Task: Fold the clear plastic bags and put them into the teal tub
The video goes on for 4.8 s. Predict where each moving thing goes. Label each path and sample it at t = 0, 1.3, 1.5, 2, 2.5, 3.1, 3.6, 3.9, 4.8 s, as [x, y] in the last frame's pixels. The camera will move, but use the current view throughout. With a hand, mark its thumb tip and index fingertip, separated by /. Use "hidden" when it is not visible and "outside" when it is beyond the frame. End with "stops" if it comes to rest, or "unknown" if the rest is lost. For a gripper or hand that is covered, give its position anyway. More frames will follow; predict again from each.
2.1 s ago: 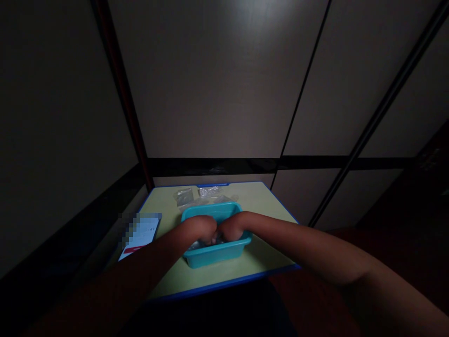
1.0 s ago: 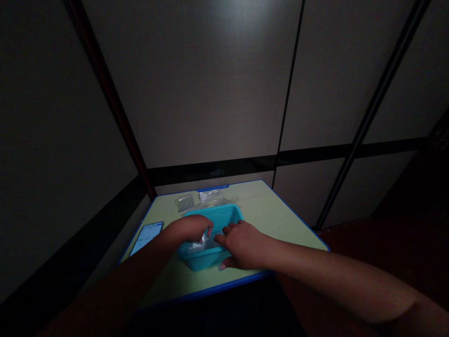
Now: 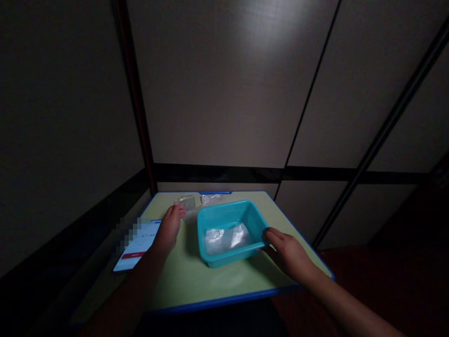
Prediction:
teal plastic tub: [231, 233] [257, 195] stops
clear plastic glove: [192, 214] [192, 214] [194, 211] [200, 210] [214, 223] [212, 226] [212, 233] [211, 240] [211, 218]
left hand: [175, 204]/[185, 209] [207, 226]/[203, 217] [206, 224]/[203, 216] [186, 197]/[200, 200] [212, 215]/[211, 212] [203, 208]/[204, 210] [209, 213]/[204, 217] [210, 215]/[201, 221] [197, 205]/[197, 212]
right hand: [262, 246]/[264, 247] [270, 200]/[271, 195] [268, 200]/[269, 192] [228, 201]/[228, 195] [217, 211]/[218, 213] [214, 217]/[215, 208] [210, 223]/[215, 210] [209, 225]/[213, 220] unknown

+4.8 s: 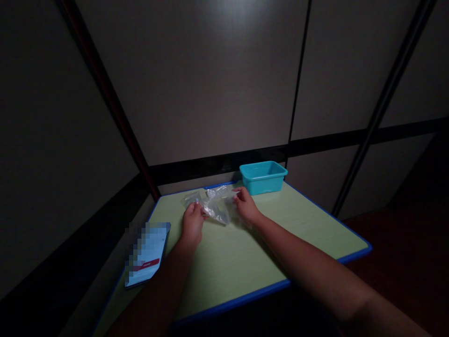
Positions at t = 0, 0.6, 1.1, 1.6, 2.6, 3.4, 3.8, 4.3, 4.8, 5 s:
clear plastic glove: [219, 209] [231, 222] [222, 212] [231, 217] [228, 247] [225, 261] [230, 257] [229, 261] [228, 257] [227, 256]
left hand: [202, 199]/[204, 206] [221, 206]/[218, 212] [202, 199]/[203, 205] [224, 213]/[224, 208] [213, 207]/[215, 210] [229, 217]/[225, 216] [219, 220]/[219, 219] [225, 223]/[225, 223] [219, 219]/[217, 222] [214, 216]/[212, 221]

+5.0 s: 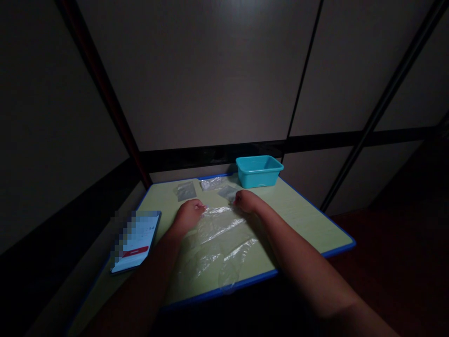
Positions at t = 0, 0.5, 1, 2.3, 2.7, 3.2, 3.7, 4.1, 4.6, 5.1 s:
clear plastic glove: [217, 246] [217, 238] [226, 243] [226, 247] [225, 248] [225, 247] [222, 245] stops
flat folded clear plastic bag: [228, 193] [228, 193] [228, 193] [259, 151] [224, 192] stops
left hand: [206, 207]/[204, 212] [199, 197]/[198, 198] [234, 239]/[236, 213] [235, 235]/[236, 216] [233, 234]/[234, 218] [229, 236]/[216, 214] [229, 238]/[218, 208] [217, 211]/[206, 197] [234, 224]/[237, 213] [208, 193]/[213, 198]
right hand: [234, 204]/[236, 204] [235, 204]/[236, 204] [236, 187]/[238, 182] [241, 177]/[252, 158] [222, 204]/[223, 201] [227, 194]/[231, 197] [227, 207]/[233, 203] [229, 190]/[230, 196] [254, 170]/[240, 182] [239, 174]/[230, 191]

